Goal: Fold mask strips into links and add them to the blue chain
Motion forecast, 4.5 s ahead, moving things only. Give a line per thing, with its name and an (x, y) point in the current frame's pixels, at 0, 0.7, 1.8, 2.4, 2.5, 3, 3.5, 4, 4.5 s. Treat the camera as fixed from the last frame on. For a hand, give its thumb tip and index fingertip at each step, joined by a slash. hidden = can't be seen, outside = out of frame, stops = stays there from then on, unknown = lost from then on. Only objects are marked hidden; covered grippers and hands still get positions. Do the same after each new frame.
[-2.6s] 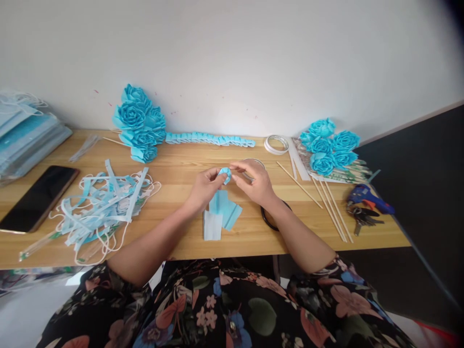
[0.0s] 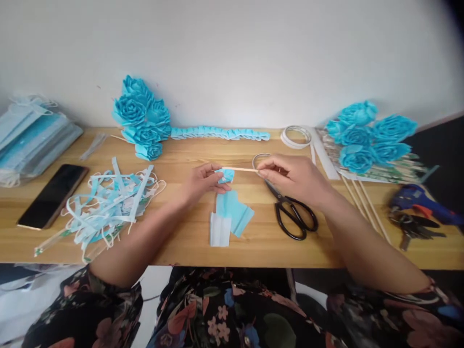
small folded blue mask piece: (226, 176) (224, 176) (225, 180) (219, 174) (220, 174) (222, 175) (217, 173) (220, 173) (224, 174)
wooden skewer: (272, 173) (272, 174) (272, 179) (274, 168) (274, 169) (272, 171) (269, 171) (343, 192) (342, 180)
right hand: (261, 171)/(257, 172) (263, 176)/(254, 176) (259, 178)/(250, 177) (263, 170)/(254, 172) (261, 172)/(254, 172) (260, 172)/(251, 173) (262, 172)/(253, 170) (323, 165)/(319, 159) (230, 173)/(225, 173)

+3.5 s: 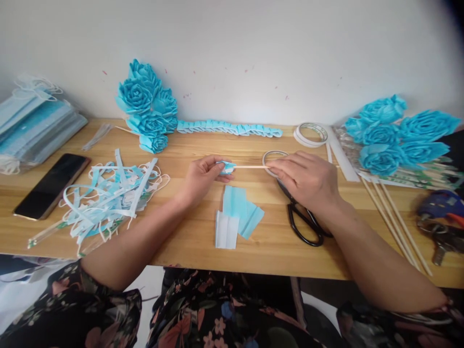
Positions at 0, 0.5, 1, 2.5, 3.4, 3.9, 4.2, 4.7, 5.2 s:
small folded blue mask piece: (227, 168) (230, 168) (235, 168) (237, 169) (234, 170) (239, 174) (239, 170) (233, 170) (230, 171)
wooden skewer: (287, 167) (369, 196) (369, 180) stops
left hand: (232, 163)/(231, 164) (233, 167)/(229, 168) (233, 168)/(229, 167) (240, 173)/(231, 179) (235, 165)/(232, 174) (242, 174)/(232, 181) (236, 172)/(229, 177) (239, 170)/(233, 174) (235, 168)/(228, 172)
right hand: (277, 169)/(266, 167) (344, 165)/(338, 159) (242, 168)/(235, 169) (249, 158)/(246, 174) (239, 173)/(247, 179) (242, 165)/(245, 173) (250, 158)/(251, 178) (236, 176)/(248, 183) (241, 170)/(242, 173)

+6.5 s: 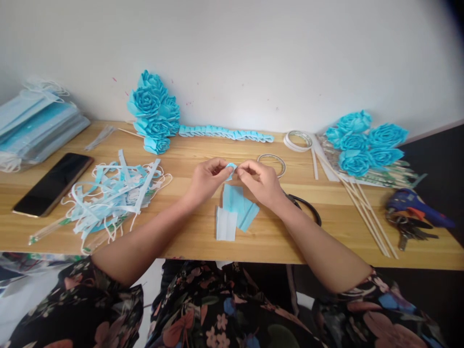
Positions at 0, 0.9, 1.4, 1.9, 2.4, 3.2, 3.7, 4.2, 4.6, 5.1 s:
left hand: (234, 168)/(230, 173) (231, 158)/(225, 177) (234, 170)/(227, 174) (233, 169)/(226, 173) (234, 170)/(229, 175) (233, 171)/(229, 175) (228, 166)/(224, 170) (234, 168)/(229, 172) (237, 170)/(232, 172) (230, 166)/(233, 164)
right hand: (239, 171)/(239, 177) (236, 177)/(240, 184) (241, 168)/(239, 172) (240, 169)/(234, 172) (238, 170)/(234, 172) (239, 170)/(235, 173) (244, 169)/(239, 173) (241, 168)/(236, 162) (238, 171)/(240, 173) (238, 172)/(240, 177)

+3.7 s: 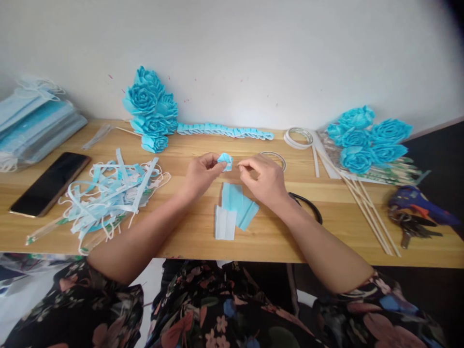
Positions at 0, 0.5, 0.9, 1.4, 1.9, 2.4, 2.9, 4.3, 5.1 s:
small folded blue mask piece: (225, 162) (229, 164) (231, 166) (232, 168) (233, 171) (234, 166) (233, 163) (232, 162) (235, 163)
left hand: (227, 164)/(223, 168) (233, 166)/(227, 170) (236, 168)/(231, 170) (229, 164)/(232, 161) (233, 167)/(232, 167) (194, 130)/(194, 137) (107, 166)/(100, 172) (226, 159)/(221, 168) (230, 169)/(231, 169)
right hand: (244, 167)/(239, 171) (240, 166)/(235, 160) (237, 169)/(239, 171) (237, 170)/(239, 175) (238, 170)/(237, 175) (241, 167)/(239, 170) (241, 163)/(240, 167) (241, 166)/(239, 172) (240, 169)/(237, 173)

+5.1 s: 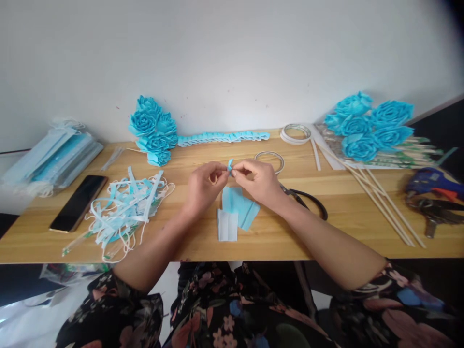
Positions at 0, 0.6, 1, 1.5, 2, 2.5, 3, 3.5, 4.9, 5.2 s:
small folded blue mask piece: (230, 167) (230, 169) (229, 163) (228, 163) (217, 169) (224, 180) (236, 165) (261, 155) (270, 131) (274, 131)
left hand: (225, 173)/(227, 173) (224, 173)/(226, 178) (177, 156)/(181, 159) (105, 193)/(103, 202) (159, 192)/(168, 185) (222, 182)/(220, 188) (237, 166)/(235, 177) (262, 155)/(256, 168) (254, 142)/(255, 144) (254, 143)/(255, 145)
right hand: (235, 173)/(233, 177) (234, 174)/(233, 178) (237, 167)/(237, 172) (236, 167)/(236, 171) (227, 174)/(228, 176) (238, 176)/(233, 181) (270, 149)/(269, 155) (269, 155)/(266, 159) (275, 129)/(277, 133) (278, 130)/(280, 135)

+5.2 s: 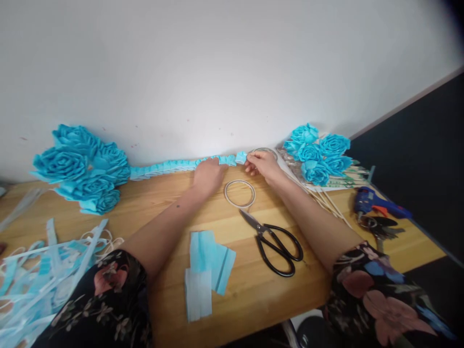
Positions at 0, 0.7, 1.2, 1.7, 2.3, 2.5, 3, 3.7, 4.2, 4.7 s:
left hand: (222, 170)/(224, 170) (223, 170)/(222, 173) (223, 168)/(229, 162) (225, 169)/(229, 167) (226, 170)/(230, 168) (225, 170)/(230, 169) (225, 170)/(230, 168) stops
right hand: (244, 156)/(247, 161) (241, 159)/(241, 164) (243, 161)/(242, 165) (247, 160)/(245, 168) (246, 161)/(234, 161) (245, 161)/(234, 161) (244, 160)/(234, 159) (245, 161)/(233, 161) (244, 161)/(233, 161) (246, 158)/(236, 153)

